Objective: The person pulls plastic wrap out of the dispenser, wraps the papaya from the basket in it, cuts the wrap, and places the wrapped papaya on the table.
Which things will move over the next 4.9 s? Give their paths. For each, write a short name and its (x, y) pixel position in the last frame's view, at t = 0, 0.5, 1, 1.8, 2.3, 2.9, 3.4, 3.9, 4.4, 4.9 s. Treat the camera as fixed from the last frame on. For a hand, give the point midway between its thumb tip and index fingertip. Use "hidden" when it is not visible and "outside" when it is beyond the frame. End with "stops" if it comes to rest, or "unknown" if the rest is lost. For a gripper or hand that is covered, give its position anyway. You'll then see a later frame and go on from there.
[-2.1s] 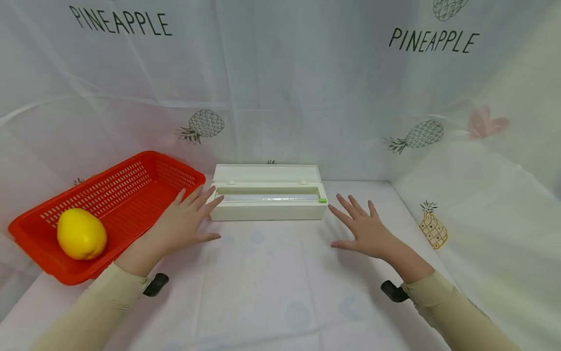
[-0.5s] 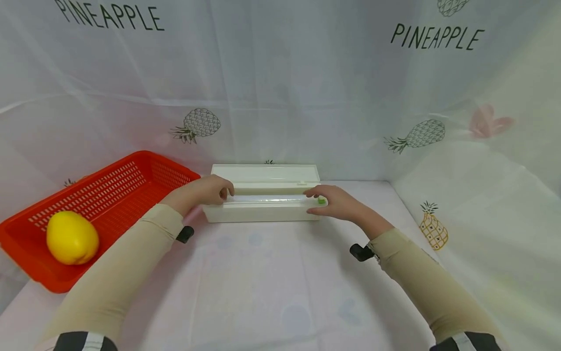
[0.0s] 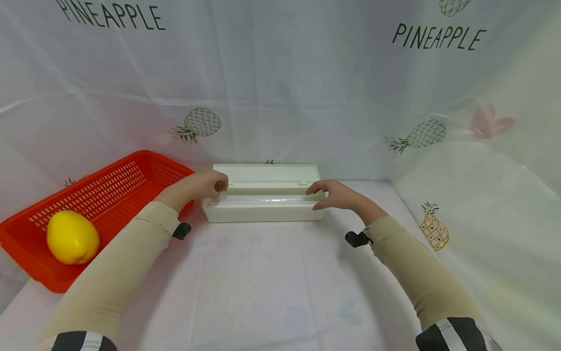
clear plastic wrap sheet: (266, 199) (266, 198) (266, 198) (265, 197) (266, 198) (266, 192) (267, 190) (268, 188) (268, 182) (268, 176)
left hand: (219, 193) (220, 192) (219, 191) (219, 192) (218, 192) (218, 186) (217, 183) (217, 179) (216, 171) (217, 164)
right hand: (311, 203) (310, 209) (313, 207) (315, 203) (316, 198) (314, 186) (317, 186) (320, 184) (322, 172) (325, 158)

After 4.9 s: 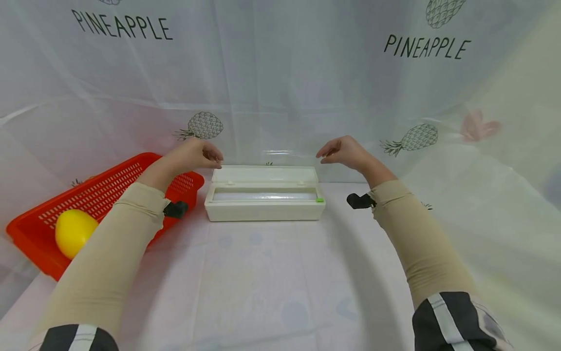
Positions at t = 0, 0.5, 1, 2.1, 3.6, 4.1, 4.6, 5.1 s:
clear plastic wrap sheet: (267, 176) (268, 169) (269, 160) (270, 148) (274, 204) (272, 230) (266, 254) (265, 267)
left hand: (219, 165) (217, 150) (217, 134) (213, 106) (194, 220) (193, 257) (185, 310) (191, 339)
right hand: (322, 159) (325, 145) (329, 130) (339, 107) (368, 203) (368, 244) (360, 286) (345, 311)

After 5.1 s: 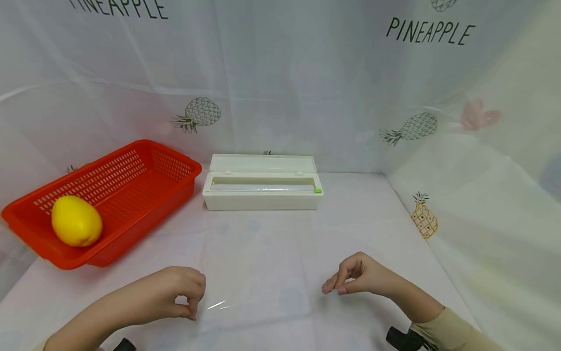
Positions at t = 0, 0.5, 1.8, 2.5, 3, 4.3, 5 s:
yellow papaya: (76, 221) (76, 221) (76, 221) (76, 221) (76, 221) (86, 223) (90, 220)
left hand: (190, 324) (197, 326) (201, 333) (183, 257) (137, 218) (87, 227) (95, 220)
right hand: (342, 297) (335, 303) (328, 311) (305, 259) (280, 234) (263, 239) (259, 241)

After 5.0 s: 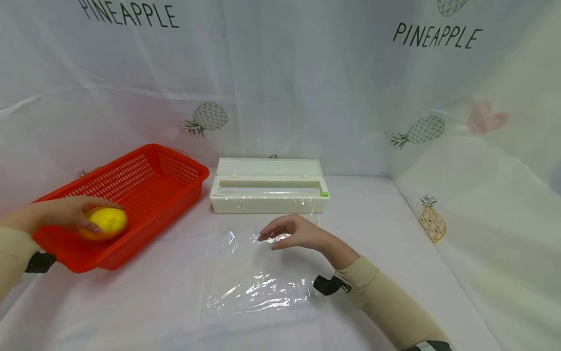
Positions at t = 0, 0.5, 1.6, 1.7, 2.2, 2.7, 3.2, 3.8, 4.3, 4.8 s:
yellow papaya: (104, 222) (126, 205) (222, 200) (237, 208) (268, 217) (275, 218) (273, 220) (269, 232) (271, 239) (272, 239)
left hand: (106, 222) (114, 201) (212, 200) (228, 207) (259, 217) (257, 219) (255, 221) (251, 231) (255, 239) (256, 239)
right hand: (267, 244) (264, 243) (269, 224) (272, 220) (286, 217) (292, 218) (291, 220) (291, 233) (292, 238) (293, 239)

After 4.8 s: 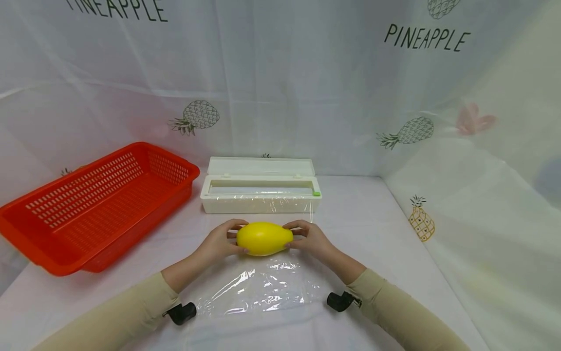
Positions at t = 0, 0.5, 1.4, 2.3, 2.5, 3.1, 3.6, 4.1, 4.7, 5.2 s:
clear plastic wrap sheet: (259, 263) (259, 263) (259, 263) (259, 263) (259, 263) (263, 260) (263, 256) (262, 241) (262, 227) (262, 224)
left hand: (248, 239) (246, 238) (233, 270) (209, 325) (209, 325) (209, 321) (202, 306) (200, 279) (199, 248) (204, 227)
right hand: (285, 239) (285, 238) (304, 258) (323, 304) (325, 307) (328, 306) (332, 293) (334, 264) (331, 232) (327, 220)

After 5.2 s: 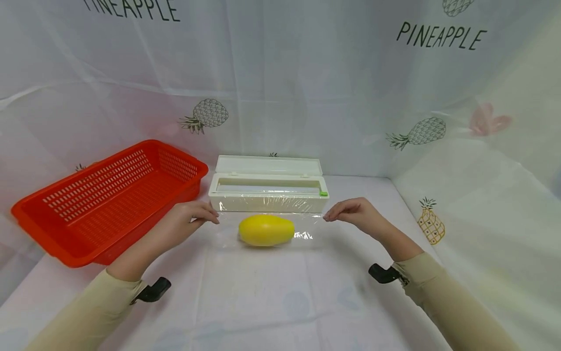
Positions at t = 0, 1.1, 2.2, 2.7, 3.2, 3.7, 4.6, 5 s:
left hand: (212, 224) (222, 209) (232, 217) (234, 225) (231, 226) (220, 222) (262, 228) (264, 229)
right hand: (334, 220) (317, 205) (311, 222) (309, 232) (310, 237) (314, 230) (292, 221) (274, 225)

